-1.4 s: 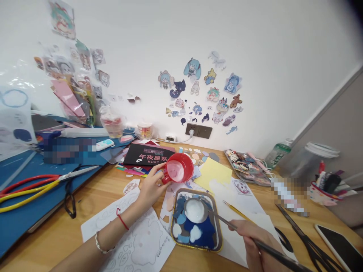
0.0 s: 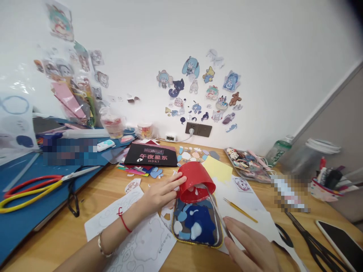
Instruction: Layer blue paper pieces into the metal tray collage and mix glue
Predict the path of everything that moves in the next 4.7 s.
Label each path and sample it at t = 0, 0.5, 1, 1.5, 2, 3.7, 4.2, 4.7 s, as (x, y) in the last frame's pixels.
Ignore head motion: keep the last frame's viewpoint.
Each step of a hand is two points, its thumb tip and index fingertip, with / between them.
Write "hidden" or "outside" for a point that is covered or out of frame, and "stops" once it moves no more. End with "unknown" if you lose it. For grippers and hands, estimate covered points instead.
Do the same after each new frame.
red plastic cup: (195, 181) (211, 182) (193, 184) (198, 191) (199, 172) (176, 166) stops
long metal spoon: (220, 218) (231, 224) (219, 227) (219, 237) (238, 230) hidden hidden (234, 208)
left hand: (174, 193)/(175, 202) (190, 194)/(195, 201) (173, 196)/(185, 189) (175, 204)/(190, 197) (181, 185)/(182, 187) (166, 177)/(162, 182) stops
right hand: (230, 245)/(224, 244) (242, 246)/(232, 241) (225, 240)/(216, 236) outside/(230, 271) (270, 267)/(256, 253) unknown

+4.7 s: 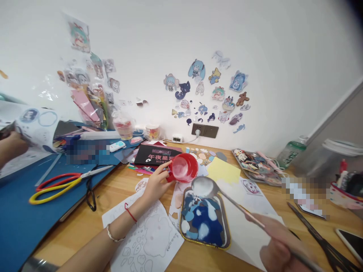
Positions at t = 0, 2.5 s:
red plastic cup: (184, 168) (154, 175)
long metal spoon: (241, 209) (171, 161)
left hand: (174, 178)/(169, 183) (145, 186)/(135, 192)
right hand: (268, 230)/(254, 216) (254, 202)/(249, 198)

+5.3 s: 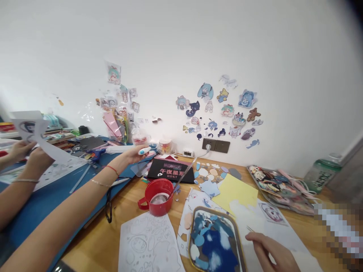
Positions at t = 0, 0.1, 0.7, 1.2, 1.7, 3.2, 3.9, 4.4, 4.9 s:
white glue bottle: hidden (150, 158) (219, 201) (217, 224) (219, 214) (253, 224) (241, 219) (244, 214) (246, 215)
blue glue nozzle cap: hidden (144, 162) (225, 189) (218, 192) (214, 188) (211, 194) (212, 193) (212, 188) (210, 188)
right hand: (256, 243)/(250, 238) (252, 243)/(244, 238) (216, 202)/(217, 190) (221, 213)/(206, 204) (222, 216)/(205, 203) (232, 217)/(209, 205) unknown

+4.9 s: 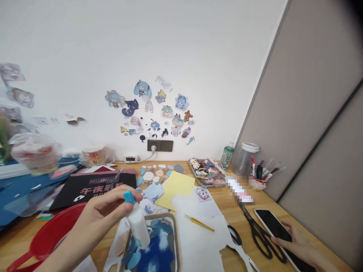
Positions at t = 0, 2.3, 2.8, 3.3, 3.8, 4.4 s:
white glue bottle: (138, 225) (160, 210) (153, 208) (146, 208) (144, 201) (136, 222)
blue glue nozzle cap: (129, 198) hidden (141, 192) (140, 185) (137, 180) (131, 188)
right hand: (276, 231)/(279, 221) (158, 225)/(167, 223) (153, 219)/(159, 214) (137, 220)/(142, 205) (138, 208)/(141, 199) (125, 227)/(127, 219)

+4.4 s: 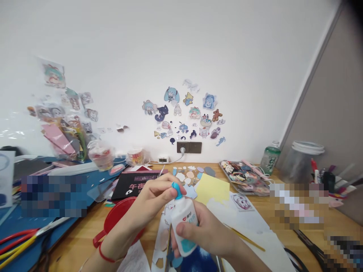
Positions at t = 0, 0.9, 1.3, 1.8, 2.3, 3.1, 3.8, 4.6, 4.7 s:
white glue bottle: (185, 225) (186, 207) (194, 227) (193, 251) (182, 206) (190, 200) (185, 212) (187, 223) (186, 219)
blue glue nozzle cap: (177, 190) (176, 183) (175, 190) (165, 221) (169, 190) (178, 181) (177, 181) (174, 185) (175, 184)
left hand: (179, 189)/(184, 200) (183, 189)/(187, 191) (180, 202)/(188, 204) (184, 223)/(164, 225) (177, 188)/(165, 202) (185, 189)/(170, 203) (179, 184)/(187, 191) (174, 198)/(188, 200) (178, 194)/(189, 197)
right hand: (177, 229)/(174, 220) (176, 205)/(178, 198) (192, 206)/(176, 227) (190, 242)/(179, 258) (171, 210)/(180, 205) (182, 199)/(186, 191) (175, 202)/(178, 201) (181, 213)/(173, 213) (176, 211)/(174, 203)

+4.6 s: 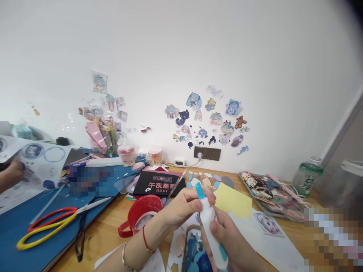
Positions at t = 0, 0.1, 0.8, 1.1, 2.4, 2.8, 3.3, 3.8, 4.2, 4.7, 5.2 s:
red plastic cup: (143, 213) (143, 213) (143, 213) (143, 213) (143, 213) (143, 213) (143, 213) (142, 226) (133, 231) stops
white glue bottle: (213, 234) (211, 229) (210, 222) (211, 210) (146, 201) (148, 194) (148, 201) (151, 213) (158, 217) (154, 225) (153, 222)
blue glue nozzle cap: (200, 191) (200, 190) (201, 186) (201, 186) (132, 169) (128, 175) (145, 185) (146, 190) (153, 193) (149, 182) (160, 201)
left hand: (202, 205)/(213, 209) (206, 201)/(213, 206) (204, 197)/(212, 197) (207, 193)/(205, 197) (140, 178)/(137, 181) (131, 188)/(130, 189) (144, 200)/(142, 199) (143, 203)/(139, 207) (150, 206)/(148, 209) (150, 191)/(145, 196) (154, 219)/(156, 214)
right hand: (207, 222)/(194, 219) (201, 218)/(196, 209) (199, 215)/(198, 202) (202, 208)/(208, 203) (153, 199)/(148, 197) (150, 197)/(147, 184) (150, 202)/(144, 195) (153, 214)/(145, 206) (164, 219)/(160, 210) (157, 229)/(154, 221) (159, 227)/(159, 207)

